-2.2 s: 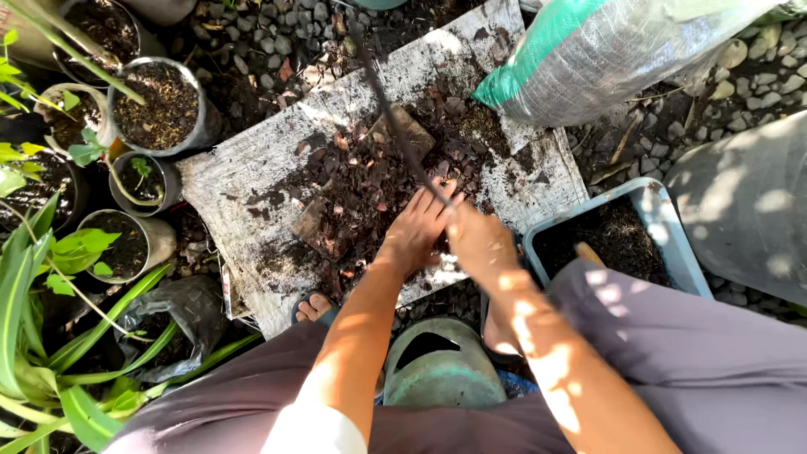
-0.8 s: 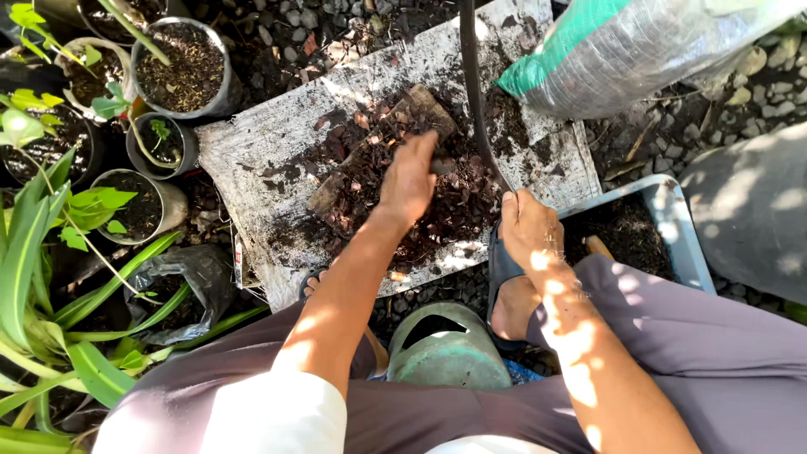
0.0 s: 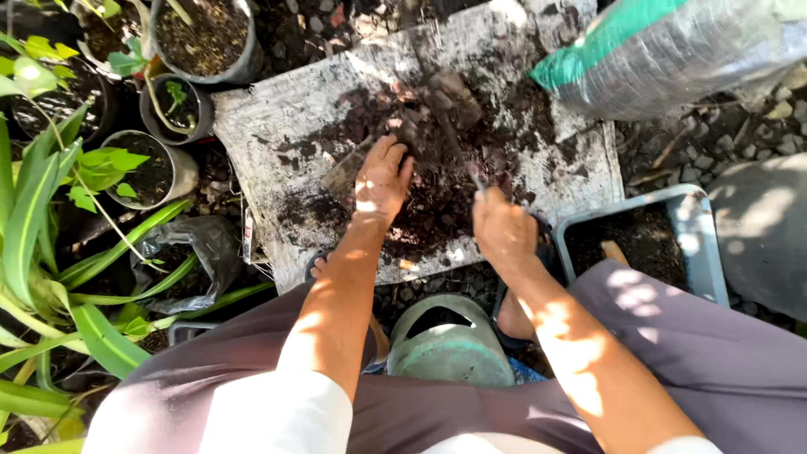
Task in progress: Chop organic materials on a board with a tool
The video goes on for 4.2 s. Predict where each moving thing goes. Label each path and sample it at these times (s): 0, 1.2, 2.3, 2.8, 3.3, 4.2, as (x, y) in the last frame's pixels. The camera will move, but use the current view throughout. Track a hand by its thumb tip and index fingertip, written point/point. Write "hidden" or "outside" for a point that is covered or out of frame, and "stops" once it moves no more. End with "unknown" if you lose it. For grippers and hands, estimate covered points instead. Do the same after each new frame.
curved machete with wooden handle: (459, 154) (573, 119) (488, 131) (463, 140) (435, 165) (479, 142)
left hand: (409, 163)/(401, 148) (456, 200)/(496, 193) (435, 146)/(436, 112) (431, 162)/(411, 134) (391, 184)/(378, 170) (400, 241)/(427, 216)
right hand: (483, 198)/(490, 212) (585, 150)/(579, 169) (515, 181)/(516, 204) (491, 183)/(502, 203) (455, 218)/(473, 233) (506, 182)/(512, 200)

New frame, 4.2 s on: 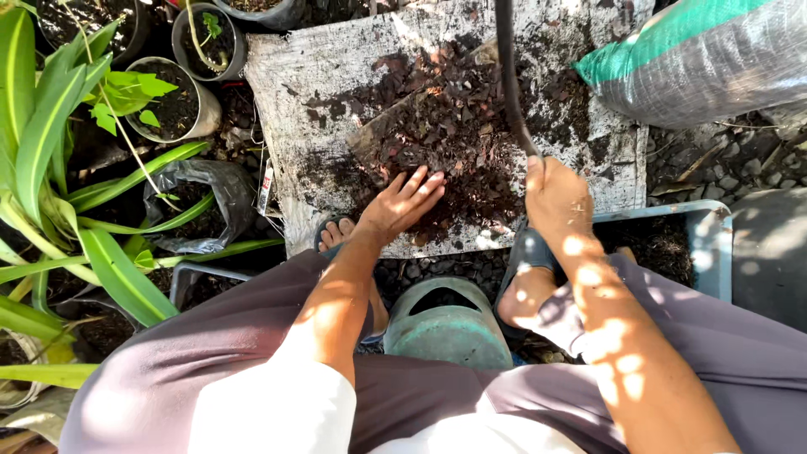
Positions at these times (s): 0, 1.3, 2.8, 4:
curved machete with wooden handle: (514, 116) (419, 163) (413, 160) (472, 130)
left hand: (412, 212)/(444, 188) (359, 212)/(346, 200) (332, 130)/(321, 119) (390, 186)/(355, 120)
right hand: (536, 160)/(536, 181) (448, 206)/(467, 220) (443, 198)/(460, 214) (508, 163)/(521, 161)

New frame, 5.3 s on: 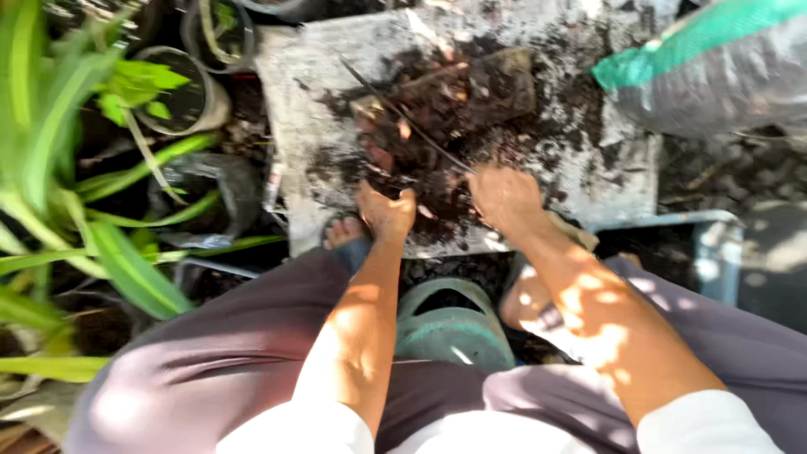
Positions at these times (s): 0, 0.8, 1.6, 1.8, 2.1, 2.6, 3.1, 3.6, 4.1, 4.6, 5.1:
curved machete with wooden handle: (431, 143) (475, 131) (408, 150) (388, 136) (461, 115) (506, 113) (578, 115) (624, 129) (552, 133) (534, 89) (473, 108)
pile of dark brown leaves and compost: (441, 139) (450, 130) (451, 128) (451, 128) (446, 131) (441, 143) (445, 138) (453, 120) (457, 119) (462, 119) (446, 122)
left hand: (404, 195)/(378, 185) (410, 120)/(372, 88) (345, 164)/(340, 149) (338, 167)/(331, 162) (346, 153)/(332, 150) (372, 167)/(356, 152) (484, 200)/(436, 165) (477, 182)/(487, 176) (478, 167)/(501, 155) (449, 100)/(431, 68) (411, 120)/(410, 94)
right hand: (472, 178)/(491, 194) (493, 174)/(505, 187) (437, 186)/(447, 194) (443, 187)/(447, 188) (474, 158)/(481, 177) (527, 156)/(542, 179) (587, 155)/(588, 178) (635, 170)/(617, 195) (576, 172)/(562, 199) (550, 140)/(557, 169) (486, 162)/(505, 180)

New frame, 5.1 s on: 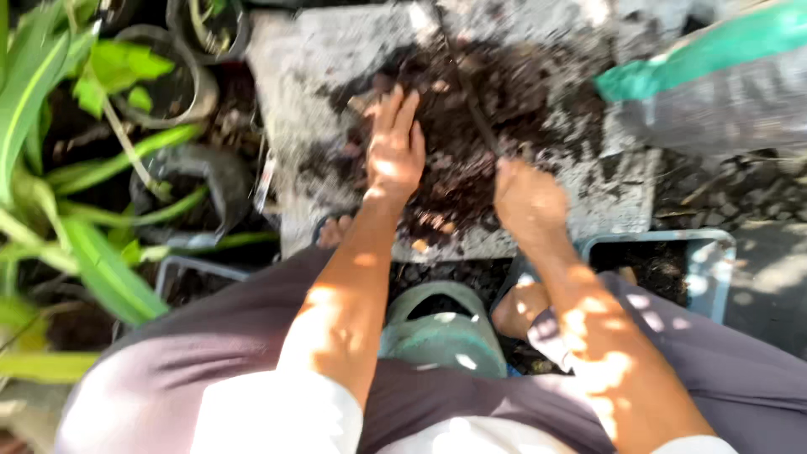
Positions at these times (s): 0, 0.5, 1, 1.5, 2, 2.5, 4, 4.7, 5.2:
curved machete with wooden handle: (479, 120) (422, 147) (388, 146) (487, 129) (437, 146) (403, 138) (594, 146) (534, 123) (499, 124)
pile of dark brown leaves and compost: (454, 139) (447, 141) (447, 141) (445, 145) (463, 128) (445, 133) (467, 129) (471, 128) (457, 132)
left hand: (415, 129)/(415, 103) (359, 152)/(348, 129) (324, 166)/(323, 165) (379, 211)/(376, 191) (398, 140)/(381, 118) (358, 156)/(355, 151) (465, 202)/(428, 170) (501, 118)/(489, 73) (372, 158)/(349, 148)
right hand: (490, 176)/(507, 194) (454, 185)/(468, 204) (434, 194)/(443, 206) (522, 186)/(523, 212) (468, 175)/(477, 186) (436, 194)/(450, 205) (598, 194)/(586, 216) (561, 170)/(563, 189) (519, 174)/(522, 193)

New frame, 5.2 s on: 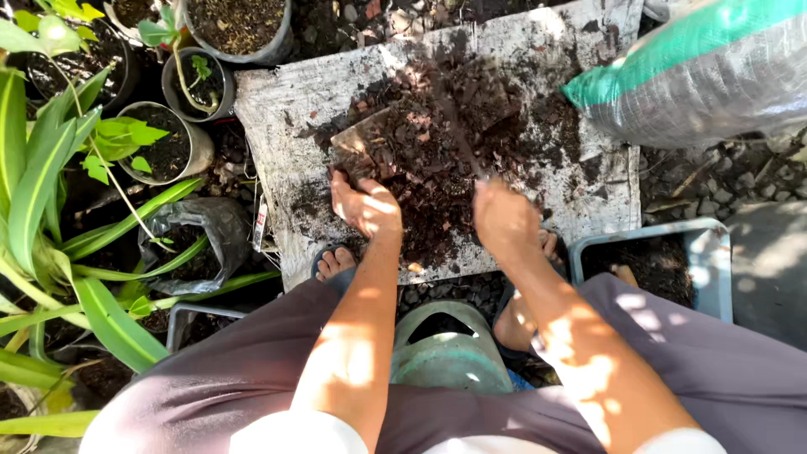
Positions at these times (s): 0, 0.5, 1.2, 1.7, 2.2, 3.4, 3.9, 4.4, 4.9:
curved machete with wooden handle: (462, 141) (415, 157) (571, 108) (540, 56) stops
grey woven sack with green stripe: (700, 76) (700, 76) (700, 76) (762, 39) (729, 63) (548, 166) (615, 177) (607, 169) (569, 172)
left hand: (353, 187)/(330, 181) (341, 201)/(325, 203) (349, 186)/(328, 184) (332, 206)/(328, 203) (391, 181)/(379, 172) (572, 229)/(556, 183) (578, 219)/(567, 180) (585, 216)/(563, 178) (571, 215)/(556, 186)
right hand: (482, 186)/(490, 203) (443, 206)/(451, 216) (585, 155)/(576, 172) (780, 70)/outside outside (564, 142)/(562, 90) unknown

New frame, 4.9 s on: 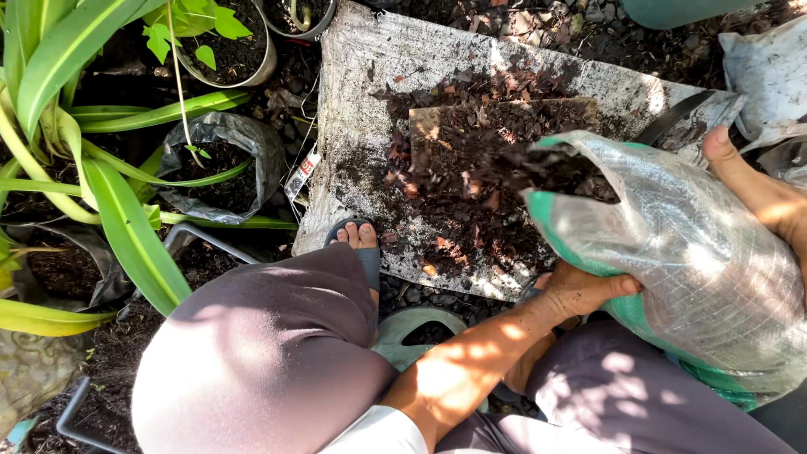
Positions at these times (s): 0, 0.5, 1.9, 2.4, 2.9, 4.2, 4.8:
curved machete with wooden handle: (658, 126) (658, 126) (658, 126) (658, 126) (658, 126) (601, 172) (560, 200)
grey woven sack with green stripe: (675, 252) (685, 246) outside outside (801, 209) stops
pile of dark brown leaves and compost: (473, 170) (473, 170) (473, 170) (473, 170) (473, 170) (502, 159) (497, 161)
left hand: (635, 284)/(613, 247) (638, 261)/(629, 214) (772, 195)/outside outside (526, 120)/(509, 103) (429, 171)/(425, 94) (419, 176)/(426, 109)
right hand: (706, 121)/(692, 178) (722, 110)/(692, 164) unknown

